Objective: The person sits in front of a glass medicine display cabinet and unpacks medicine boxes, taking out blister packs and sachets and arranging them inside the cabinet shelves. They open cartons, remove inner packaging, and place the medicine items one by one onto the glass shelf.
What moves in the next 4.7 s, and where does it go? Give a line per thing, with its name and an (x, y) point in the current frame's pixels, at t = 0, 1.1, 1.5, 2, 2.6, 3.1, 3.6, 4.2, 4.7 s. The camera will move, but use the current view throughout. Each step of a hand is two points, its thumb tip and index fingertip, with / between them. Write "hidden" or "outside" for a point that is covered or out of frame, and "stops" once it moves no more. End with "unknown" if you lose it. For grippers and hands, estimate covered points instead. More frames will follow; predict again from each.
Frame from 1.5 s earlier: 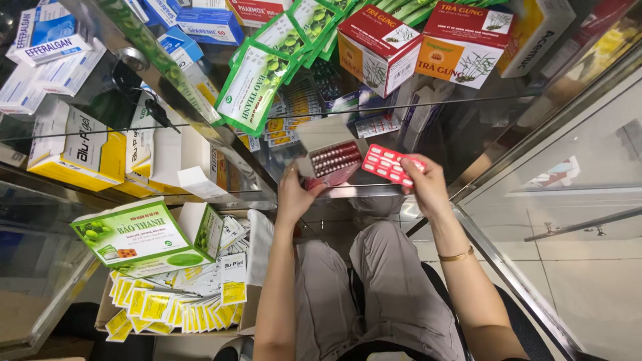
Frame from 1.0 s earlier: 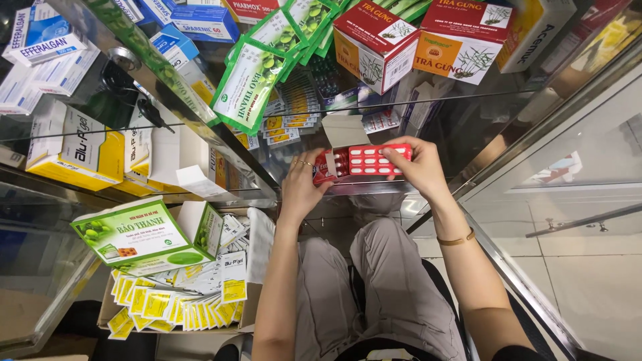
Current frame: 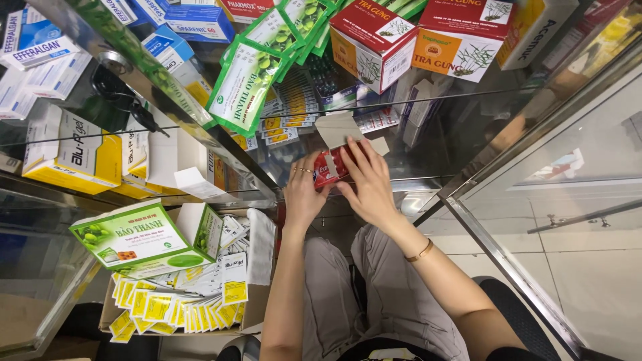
red Panadol Extra box: (336, 165) (331, 157) (331, 163) (330, 169) (332, 159) (338, 161) (336, 166) (334, 166) (319, 166)
red blister pack of white tablets: (377, 119) (394, 122) (371, 158) (345, 174) hidden hidden hidden hidden hidden
left hand: (330, 183)/(319, 150) (324, 186)/(303, 165) (329, 187)/(309, 157) (327, 190)/(309, 159) (330, 184)/(306, 159) (296, 166)/(300, 143) (303, 168)/(316, 156) (324, 170)/(324, 162) (313, 177)/(301, 162)
right hand: (339, 184)/(344, 148) (413, 122)/(393, 122) (377, 155)/(376, 155) (343, 173)/(349, 164) (356, 130)/(358, 121) (365, 132)/(355, 127) (368, 144)/(355, 144) (355, 162)/(350, 153) (328, 182)/(312, 145)

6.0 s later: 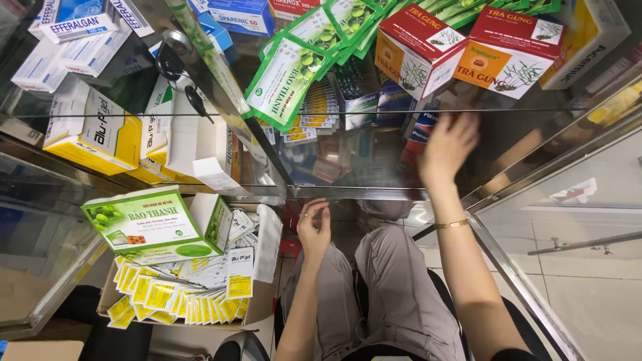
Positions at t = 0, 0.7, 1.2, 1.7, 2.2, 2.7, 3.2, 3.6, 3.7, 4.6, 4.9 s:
red Panadol Extra box: (421, 138) (437, 143) stops
open green Salonpas box: (357, 92) (353, 96) (344, 145) stops
small purple and white carton: hidden hidden hidden hidden hidden (389, 88) (373, 205) (375, 235) (377, 237) (379, 237) (371, 247)
left hand: (327, 208)/(327, 203) (330, 222)/(331, 219) (344, 225)/(344, 222) (341, 226)/(342, 223) (339, 228)/(339, 225) (334, 230)/(334, 226) (369, 256)/(328, 218) (371, 250)/(342, 226) (375, 250)/(356, 233) (387, 258)/(354, 218) (384, 264)/(343, 227)
right hand: (430, 149)/(448, 113) (357, 131)/(351, 119) (371, 158)/(375, 144) (456, 72)/(474, 61) (428, 74)/(448, 52) (395, 86)/(405, 62) (405, 204)/(407, 203) (384, 222)/(384, 215) (378, 227)/(384, 215) (383, 255)/(380, 209) (369, 259)/(368, 214)

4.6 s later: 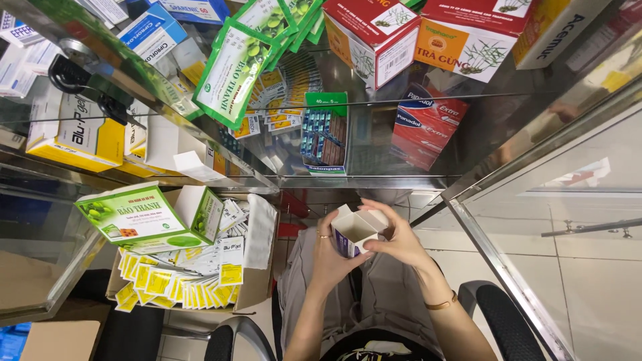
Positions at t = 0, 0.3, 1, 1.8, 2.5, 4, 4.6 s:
small purple and white carton: (355, 233) (349, 242) (317, 232) (315, 234) (306, 232) (317, 229) (317, 229)
silver capsule blister pack: hidden hidden hidden (347, 135) (318, 207) (319, 225) (319, 226)
left hand: (370, 252)/(337, 210) (364, 258)/(325, 220) (335, 241)/(299, 218) (333, 243)/(297, 219) (326, 235)/(290, 211) (332, 238)/(298, 212) (332, 240)/(300, 213)
right hand: (364, 249)/(365, 201) (351, 252)/(352, 206) (329, 120)/(344, 107) (345, 123)/(356, 121) (331, 205)/(329, 192) (336, 153)/(334, 132) (325, 162)/(325, 140)

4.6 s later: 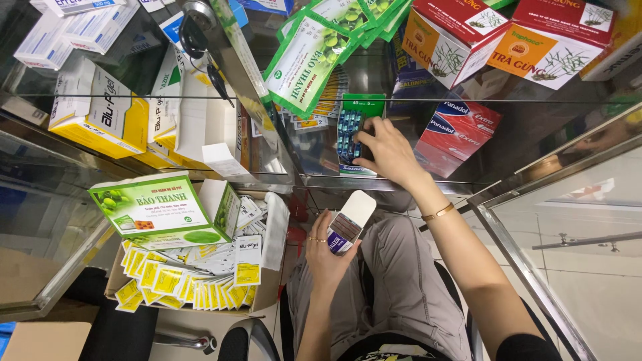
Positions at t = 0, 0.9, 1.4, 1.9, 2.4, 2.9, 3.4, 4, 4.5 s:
silver capsule blister pack: hidden (364, 139) (411, 142) (407, 156) (363, 213) (344, 225) (344, 229) (344, 233) (340, 225)
left hand: (359, 242)/(328, 213) (358, 241)/(326, 212) (356, 239)/(324, 212) (358, 240)/(327, 213) (359, 241)/(333, 213) (358, 238)/(328, 216) (347, 241)/(327, 224) (348, 241)/(330, 228) (354, 238)/(325, 214)
right hand: (356, 163)/(358, 140) (357, 161)/(368, 145) (426, 141)/(440, 116) (418, 165)/(428, 153) (382, 206)/(380, 189) (352, 223)/(356, 209) (345, 240)/(350, 225) (343, 246)/(346, 232) (348, 221)/(351, 214)

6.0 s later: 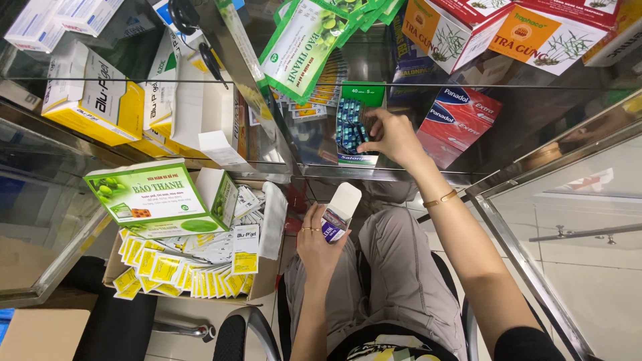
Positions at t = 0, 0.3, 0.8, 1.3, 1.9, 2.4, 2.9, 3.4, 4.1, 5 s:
silver capsule blister pack: (361, 130) (360, 130) (357, 190) (335, 219) hidden hidden hidden hidden hidden hidden
silver capsule blister pack: hidden hidden hidden hidden (361, 136) (355, 138) (372, 131) (411, 154) (361, 217) (332, 221)
left hand: (349, 232)/(321, 207) (349, 233)/(321, 207) (349, 228)/(319, 208) (349, 229)/(318, 209) (343, 229)/(313, 211) (341, 229)/(311, 210) (344, 229)/(313, 210) (353, 230)/(325, 209) (357, 239)/(338, 213) (347, 228)/(319, 210)
right hand: (358, 152)/(369, 118) (361, 148)/(368, 118) (380, 184)/(378, 169) (349, 211)/(348, 200) (359, 145)/(366, 133) (348, 151)/(363, 134) (376, 126)/(381, 119) (423, 158)/(433, 153) (366, 211)/(358, 192) (332, 232)/(333, 207)

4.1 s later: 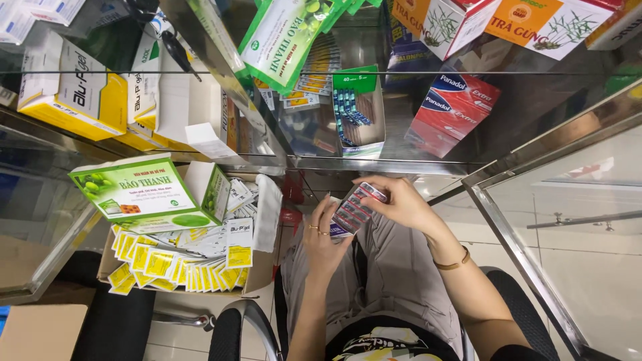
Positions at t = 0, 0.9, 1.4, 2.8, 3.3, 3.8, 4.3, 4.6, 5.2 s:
small purple and white carton: (338, 224) (327, 217) (335, 213) (322, 219) (331, 228) (332, 228) (333, 225) stops
silver capsule blister pack: (357, 208) (326, 212) (334, 215) hidden hidden hidden hidden hidden hidden
silver capsule blister pack: hidden hidden hidden (366, 118) (344, 217) (343, 214) (336, 211) (332, 208) (330, 205)
left hand: (353, 230)/(334, 204) (343, 219)/(314, 201) (353, 223)/(313, 203) (336, 226)/(290, 207) (346, 234)/(301, 213) (348, 232)/(302, 212) (349, 225)/(304, 202) (353, 226)/(301, 200) (351, 226)/(297, 199)
right hand: (362, 202)/(354, 182) (327, 224)/(328, 198) (353, 211)/(362, 176) (371, 128)/(374, 113) (356, 204)/(351, 190) (353, 200)/(346, 188) (342, 201)/(342, 187) (335, 197)/(335, 183) (330, 219)/(328, 184)

